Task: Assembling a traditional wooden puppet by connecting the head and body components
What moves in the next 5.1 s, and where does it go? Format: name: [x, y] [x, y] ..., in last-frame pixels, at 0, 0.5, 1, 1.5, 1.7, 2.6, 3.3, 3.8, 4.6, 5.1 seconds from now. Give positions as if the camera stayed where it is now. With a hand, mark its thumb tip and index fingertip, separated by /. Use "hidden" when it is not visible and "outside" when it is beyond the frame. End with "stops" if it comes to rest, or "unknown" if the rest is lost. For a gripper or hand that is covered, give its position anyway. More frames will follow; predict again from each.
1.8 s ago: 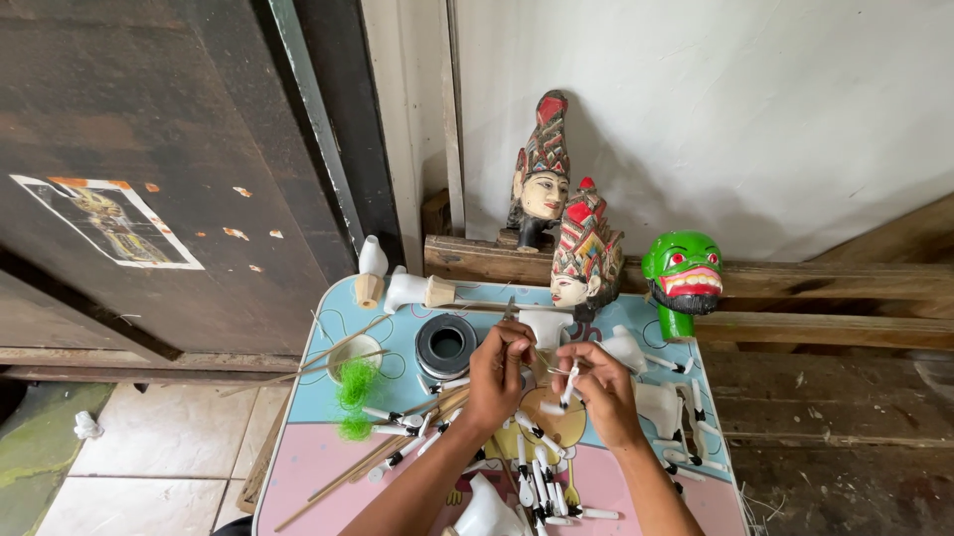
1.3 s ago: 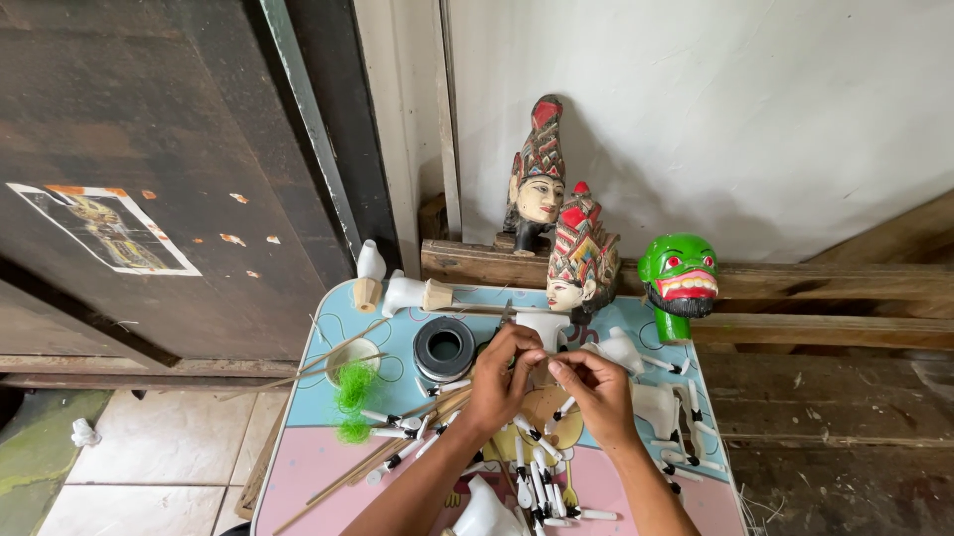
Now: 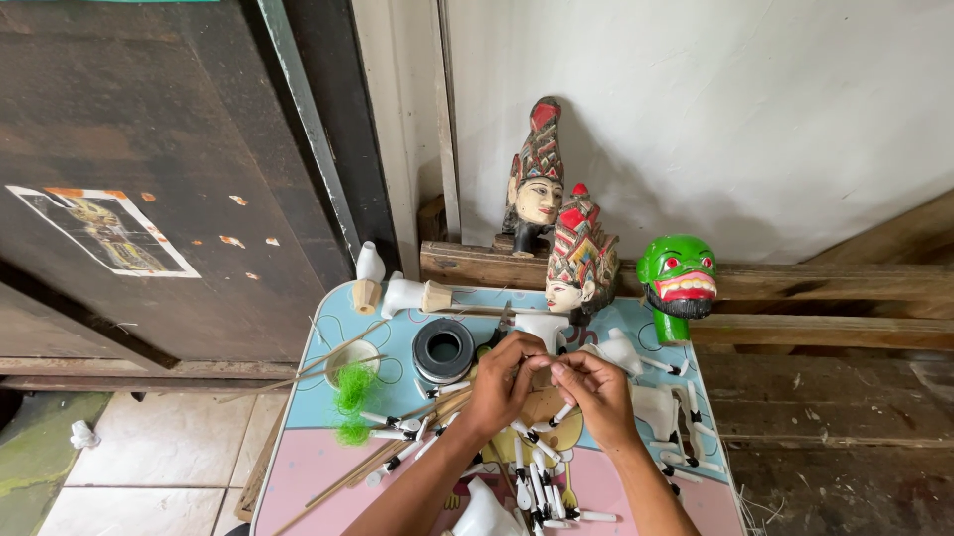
left hand: [543, 355]/[548, 360] [563, 381]/[566, 351] [553, 361]/[559, 353] [548, 357]/[557, 356] [545, 353]/[551, 357] [535, 345]/[543, 351] [534, 344]/[541, 348] [535, 345]/[543, 349] [554, 360]/[562, 355] [553, 358]/[559, 355]

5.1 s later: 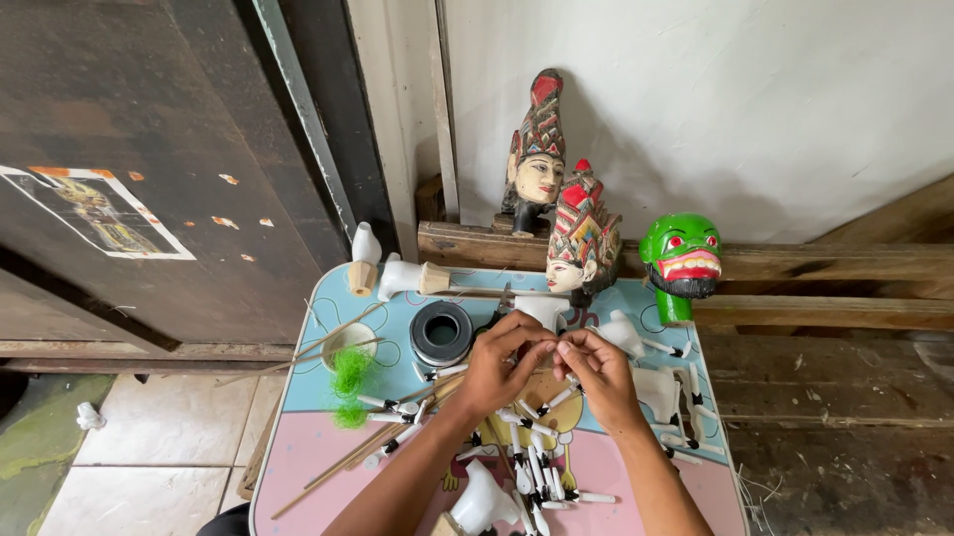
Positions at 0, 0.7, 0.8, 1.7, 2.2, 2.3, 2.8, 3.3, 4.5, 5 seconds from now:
left hand: [554, 340]/[560, 337] [552, 340]/[556, 342] [551, 342]/[555, 343] [516, 380]/[503, 381] [529, 315]/[542, 318] [522, 315]/[542, 308] [529, 318]/[524, 312] [530, 319]/[526, 308] [540, 325]/[537, 312] [539, 325]/[537, 313]

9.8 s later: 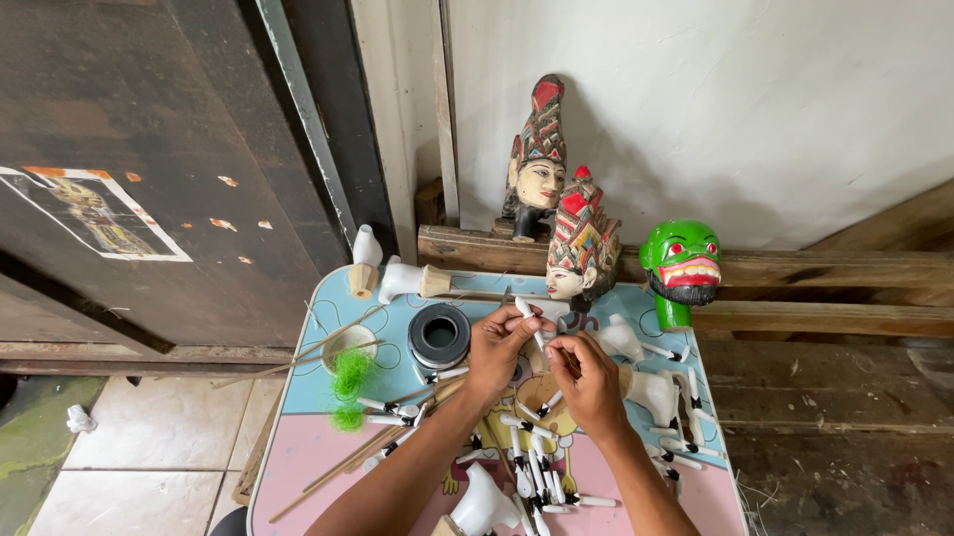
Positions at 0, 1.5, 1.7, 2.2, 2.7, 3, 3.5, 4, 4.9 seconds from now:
left hand: [542, 317]/[543, 311] [544, 318]/[544, 310] [542, 320]/[542, 309] [542, 319]/[541, 309] [545, 320]/[543, 311] [544, 320]/[542, 311] [550, 326]/[539, 314] [547, 315]/[537, 313] [541, 335]/[530, 341]

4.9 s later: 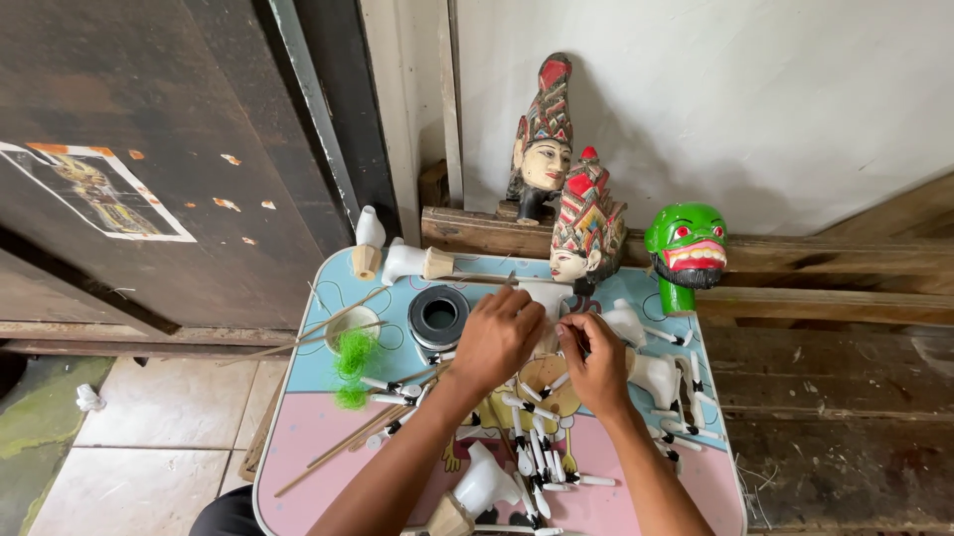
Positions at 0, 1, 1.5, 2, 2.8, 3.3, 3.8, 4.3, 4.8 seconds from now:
white jointed puppet arm with black band: [528, 406] [536, 333] [538, 306] [533, 303] [533, 303] [533, 303] [536, 303] [538, 306] [543, 310]
left hand: [544, 316]/[533, 322] [531, 347]/[534, 333] [544, 312]/[540, 313] [531, 308]/[534, 311] [533, 308]/[534, 308] [535, 307]/[536, 309] [537, 308]/[538, 306] [542, 310]/[544, 305] [548, 317]/[537, 307]
right hand: [562, 324]/[559, 325] [575, 323]/[568, 325] [567, 326]/[559, 330] [558, 329]/[555, 328] [555, 331]/[552, 331] [553, 331]/[550, 331] [553, 329]/[551, 328] [544, 338]/[552, 330] [542, 348]/[557, 333]

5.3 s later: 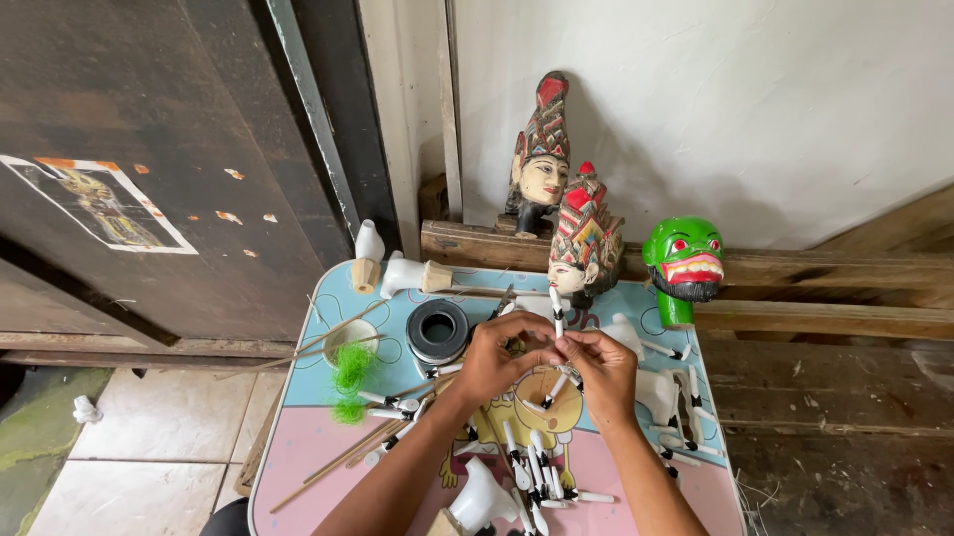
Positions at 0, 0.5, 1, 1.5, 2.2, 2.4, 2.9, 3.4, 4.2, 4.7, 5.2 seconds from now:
white jointed puppet arm with black band: [549, 400] [549, 400] [549, 401] [542, 388] [575, 382] [573, 380] [566, 374] [560, 376] [559, 373] [555, 376] [553, 378]
left hand: [562, 356]/[557, 333] [554, 342]/[558, 326] [553, 340]/[559, 339] [507, 307]/[515, 308] [555, 351]/[555, 338] [553, 338]/[553, 339] [546, 340]/[554, 332] [544, 333]/[552, 328] [551, 346]/[547, 340] [550, 351]/[547, 345] [549, 351]/[547, 351]

